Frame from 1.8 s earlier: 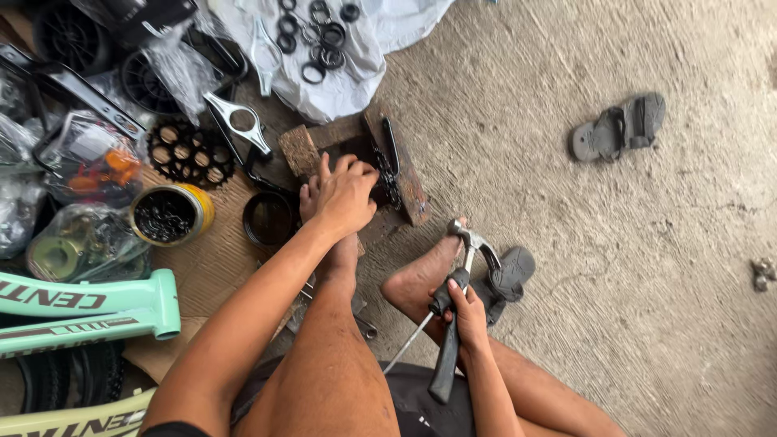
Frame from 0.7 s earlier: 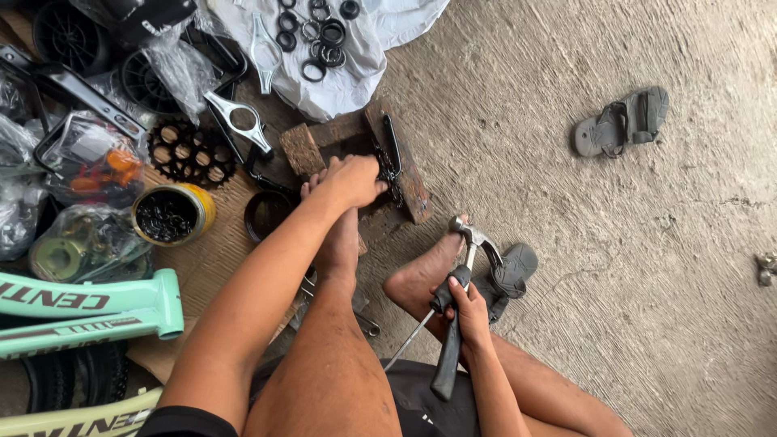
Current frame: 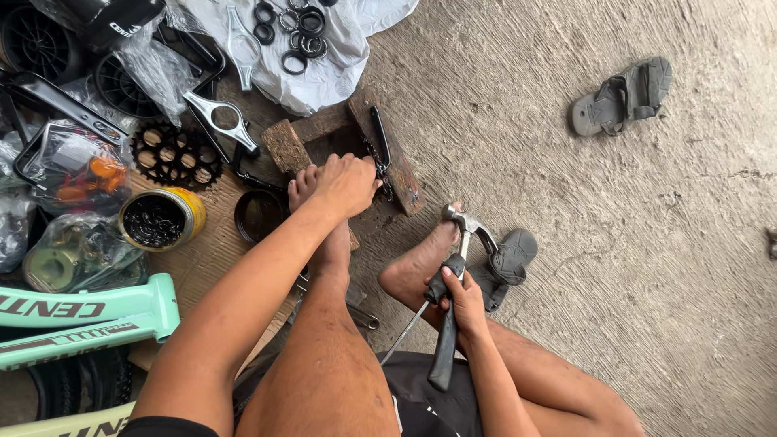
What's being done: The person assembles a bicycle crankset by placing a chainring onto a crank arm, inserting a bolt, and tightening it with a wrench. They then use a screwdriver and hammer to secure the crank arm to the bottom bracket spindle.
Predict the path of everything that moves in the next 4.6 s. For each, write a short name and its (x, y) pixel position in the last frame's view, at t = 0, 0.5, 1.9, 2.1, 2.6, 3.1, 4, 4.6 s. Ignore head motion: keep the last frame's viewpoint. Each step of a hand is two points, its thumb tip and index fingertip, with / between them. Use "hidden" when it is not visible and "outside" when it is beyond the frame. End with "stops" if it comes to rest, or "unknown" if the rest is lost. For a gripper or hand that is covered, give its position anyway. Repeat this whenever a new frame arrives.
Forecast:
claw hammer with black grip: (455, 289) (454, 287) (448, 121) (447, 119) (447, 119) (452, 119) (455, 80) outside
screwdriver with black wrapped handle: (431, 299) (426, 293) (379, 107) (376, 105) (374, 108) (377, 106) (389, 111) (392, 114)
left hand: (378, 183)/(362, 175) (376, 178)/(364, 163) (402, 103)/(391, 128) (399, 100)/(391, 124) (396, 97)/(393, 118) (399, 93)/(396, 115) (409, 101)/(406, 117) (411, 110)/(408, 118)
right hand: (446, 269)/(442, 274) (442, 269)/(441, 271) (425, 137)/(442, 137) (427, 136)/(443, 134) (429, 138)/(445, 137) (433, 138)/(449, 136) (486, 127)/(438, 53) (553, 20)/outside

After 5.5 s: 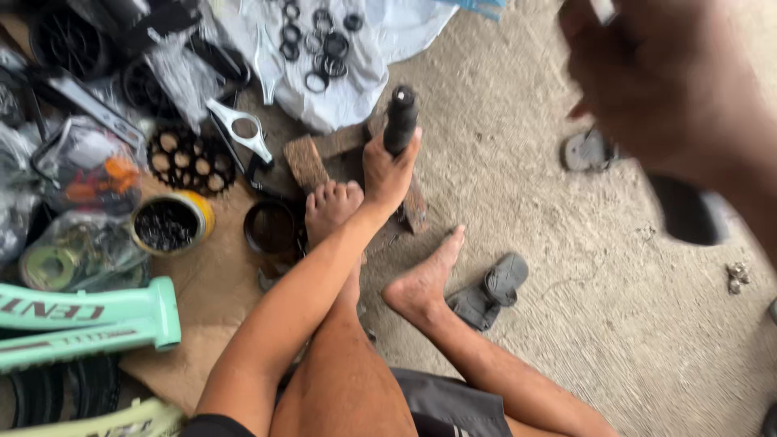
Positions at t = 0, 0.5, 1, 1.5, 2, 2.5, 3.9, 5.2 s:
claw hammer with black grip: (662, 164) (680, 214) (515, 117) (533, 124) (675, 145) (626, 207) (571, 254) (519, 288)
screwdriver with black wrapped handle: (397, 136) (404, 138) (417, 143) (410, 159) (358, 144) (381, 129) (326, 152) (261, 157)
left hand: (419, 133)/(412, 152) (429, 139)/(421, 156) (434, 141)/(426, 154) (431, 154)/(422, 161) (384, 126)/(372, 141) (395, 137)/(391, 128) (326, 142)/(323, 162) (213, 126)/(241, 150)
right hand: (564, 43)/(552, 17) (530, 96)/(512, 68) (512, 124)/(482, 87) (534, 147)/(520, 129) (681, 176)/(675, 103) (624, 230)/(619, 158) (566, 270)/(571, 213) (516, 297)/(516, 271)

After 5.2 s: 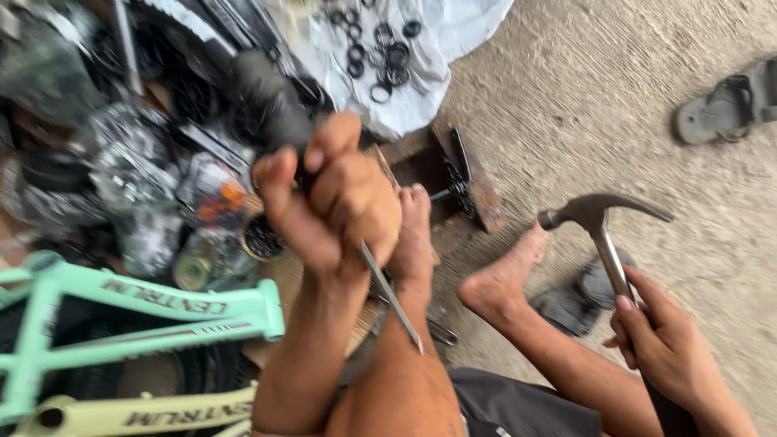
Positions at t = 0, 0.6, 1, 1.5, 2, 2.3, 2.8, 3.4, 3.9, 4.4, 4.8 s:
claw hammer with black grip: (622, 291) (596, 296) (603, 311) (606, 316) (600, 313) stops
screwdriver with black wrapped handle: (325, 182) (290, 242) (405, 169) (443, 159) (451, 158) (453, 165) (450, 167) (445, 169) (467, 183) stops
left hand: (285, 162)/(310, 178) (221, 252)/(257, 249) (456, 187)/(432, 166) (466, 171)/(444, 155) (473, 170)/(449, 150) (470, 177)/(455, 151) (474, 183)/(453, 149) (461, 186)/(459, 156) (473, 190)/(478, 168) (477, 186)/(478, 169) (481, 188)/(484, 172)
right hand: (618, 302)/(617, 272) (591, 302)/(594, 276) (595, 308)/(595, 279) (598, 310)/(594, 279) stops

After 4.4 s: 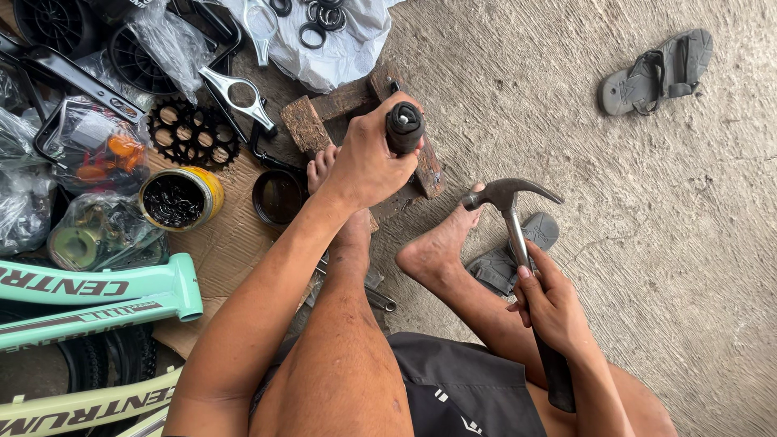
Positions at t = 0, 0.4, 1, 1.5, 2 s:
claw hammer with black grip: (526, 268) (525, 269) (679, 229) (570, 194) (560, 180)
screwdriver with black wrapped handle: (403, 134) (407, 137) (415, 145) (421, 136) (419, 137)
left hand: (415, 143)/(417, 123) (420, 146)/(423, 127) (428, 147)/(427, 132) stops
right hand: (522, 269)/(520, 239) (521, 270)/(519, 239) (604, 292)/(665, 249) (565, 251)/(593, 196) (554, 242)/(576, 180)

